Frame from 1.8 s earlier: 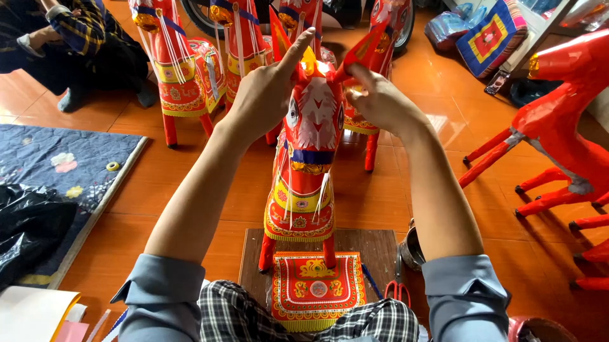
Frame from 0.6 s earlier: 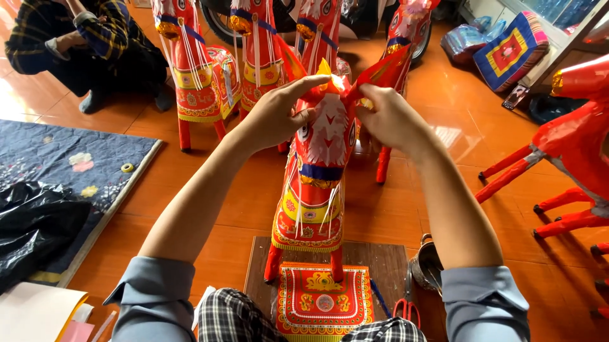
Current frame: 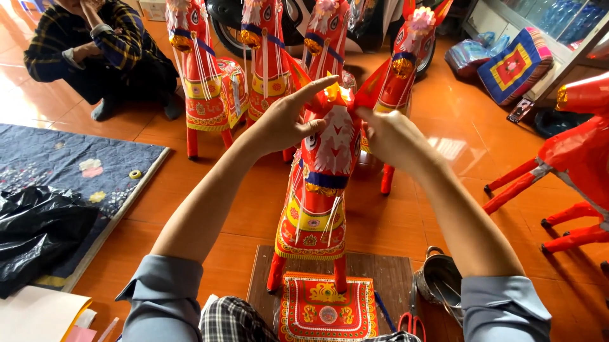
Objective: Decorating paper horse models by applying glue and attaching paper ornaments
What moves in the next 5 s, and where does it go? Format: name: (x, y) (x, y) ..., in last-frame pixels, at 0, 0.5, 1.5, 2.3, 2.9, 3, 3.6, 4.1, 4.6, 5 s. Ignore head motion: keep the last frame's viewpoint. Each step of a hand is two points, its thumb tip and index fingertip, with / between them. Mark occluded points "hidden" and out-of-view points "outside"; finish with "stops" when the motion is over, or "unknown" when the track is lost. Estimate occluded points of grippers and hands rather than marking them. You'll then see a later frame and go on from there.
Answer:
decorated red paper horse: (316, 195) (321, 199) (327, 202) (325, 206) (328, 196) (330, 193) (360, 186) (297, 207) stops
left hand: (327, 123)/(336, 76) (324, 127)/(336, 104) (324, 90)/(331, 67) (307, 94)/(300, 59) (274, 284)/(266, 265) (278, 288)/(268, 263) (280, 282)/(278, 268) (198, 300)/(195, 289) outside outside
right hand: (368, 132)/(353, 122) (363, 133)/(357, 124) (380, 130)/(355, 112) (399, 166)/(398, 148) (339, 279)/(353, 255) (331, 276)/(348, 257) (336, 276)/(349, 262) (358, 330)/(363, 327) (371, 314)/(370, 308) outside

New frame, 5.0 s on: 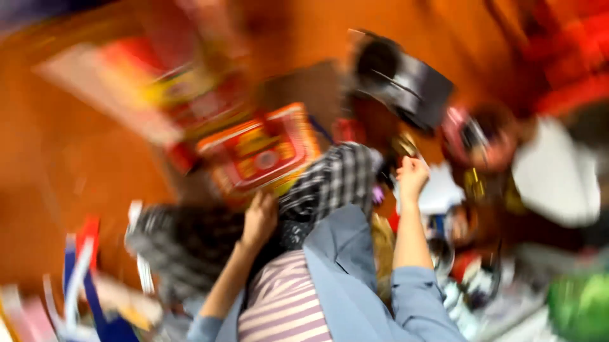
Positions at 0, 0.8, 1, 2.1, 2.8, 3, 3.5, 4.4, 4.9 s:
small purple paper flower: (378, 195) (387, 190) (398, 188) hidden hidden hidden hidden hidden hidden
scalloped orange paper flower: hidden (468, 232) (468, 232) (469, 236) (465, 225) (464, 229) (479, 218) (241, 163) (240, 169)
left hand: (275, 201)/(277, 194) (303, 202)/(318, 191) (304, 202)/(319, 190) (299, 201)/(310, 189) (296, 197)/(310, 187) (290, 199)/(308, 188) (295, 201)/(308, 189) (241, 156)/(241, 148) (246, 161)/(243, 157)
right hand: (407, 157)/(405, 161) (386, 191)/(383, 191) (393, 193)/(394, 191) (465, 228)/(454, 233) (469, 218)/(463, 225) (475, 231)/(472, 231) (486, 220)/(484, 216) unknown

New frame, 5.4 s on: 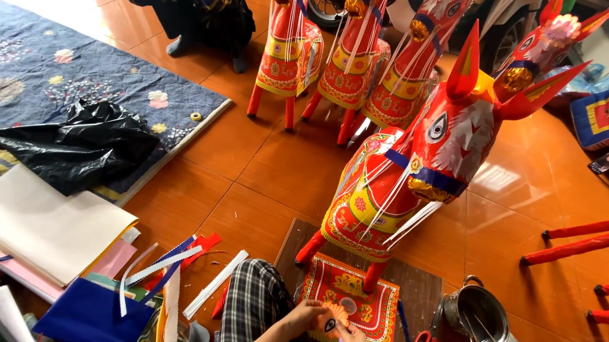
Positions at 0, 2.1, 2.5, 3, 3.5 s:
scalloped orange paper flower: (332, 317) (323, 334) (325, 341) outside outside
left hand: (329, 308)/(326, 310) (326, 321)/(325, 326) (327, 332)/(321, 336) outside (329, 341)/(330, 341)
right hand: (335, 318)/(333, 320) (398, 341)/(397, 331) outside/(333, 341) outside (374, 337)/outside

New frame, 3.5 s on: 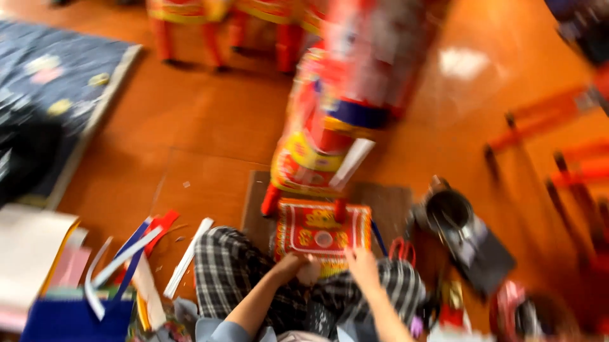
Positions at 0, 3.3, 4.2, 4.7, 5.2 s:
scalloped orange paper flower: (308, 271) (263, 223) (275, 212) (279, 222) (266, 239)
thin dark glue applicator stick: hidden (388, 210) (300, 239) (314, 247) (445, 218)
left hand: (309, 261)/(310, 261) (254, 217)/(262, 213) (263, 214)/(269, 205) (270, 218)/(274, 211) (258, 236)/(262, 233)
right hand: (346, 248)/(347, 257) (399, 243)/(389, 230) (325, 263)/(315, 250) (337, 271)/(324, 255) (443, 227)/(444, 219)

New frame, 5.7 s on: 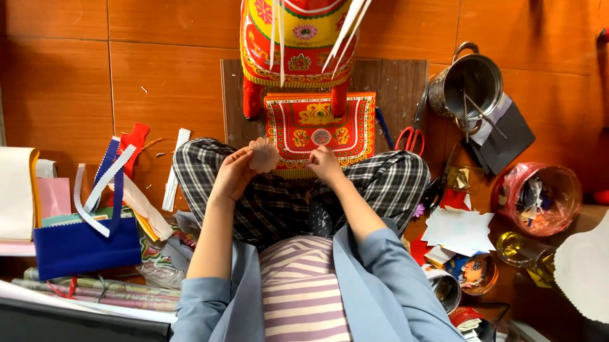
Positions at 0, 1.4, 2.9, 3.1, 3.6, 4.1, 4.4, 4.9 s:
small purple paper flower: hidden (304, 161) (292, 157) (277, 161) (283, 161) (282, 157) (277, 152) (267, 135)
scalloped orange paper flower: (264, 156) (308, 158) (294, 160) (280, 163) (285, 163) (285, 158) (279, 153) (267, 132)
thin dark glue applicator stick: (465, 116) (465, 116) (465, 116) (465, 116) (468, 107) (444, 108) (426, 113) (412, 115)
left hand: (251, 152)/(256, 149) (295, 155)/(303, 153) (290, 158)/(286, 147) (275, 162)/(277, 153) (279, 161)/(282, 157) (277, 158)/(284, 153) (271, 154)/(276, 150) (255, 143)/(262, 121)
right hand: (304, 166)/(311, 163) (300, 162)/(314, 134) (302, 184)/(299, 163) (400, 123)/(401, 113) (465, 123)/(468, 111) (433, 126)/(442, 119) (429, 121)/(430, 121) (408, 147)/(411, 141)

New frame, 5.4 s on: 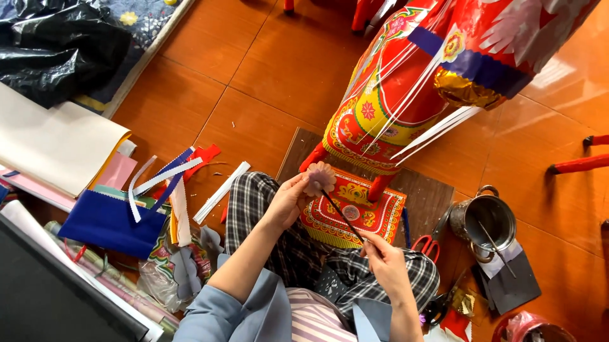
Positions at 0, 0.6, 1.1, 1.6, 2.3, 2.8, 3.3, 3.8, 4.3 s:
small purple paper flower: (318, 180) (319, 183) (315, 191) (309, 194) (320, 201) (329, 201) (336, 206) (339, 212) (346, 214)
scalloped orange paper flower: (321, 178) (320, 181) (316, 189) (310, 193) (321, 201) (329, 204) (339, 204) (343, 211) (349, 210)
thin dark glue applicator stick: (344, 218) (353, 210) outside (557, 225) (498, 242) hidden hidden hidden hidden
left hand: (308, 177)/(318, 173) (309, 177)/(320, 174) (307, 184)/(316, 182) (301, 189)/(309, 188) (312, 196)/(321, 194) (326, 198)/(335, 198) (323, 220)/(336, 190) (337, 216)/(340, 211) (341, 218)/(338, 214)
right hand: (365, 245)/(357, 231) (371, 239)/(367, 227) (579, 231)/(562, 245) unknown

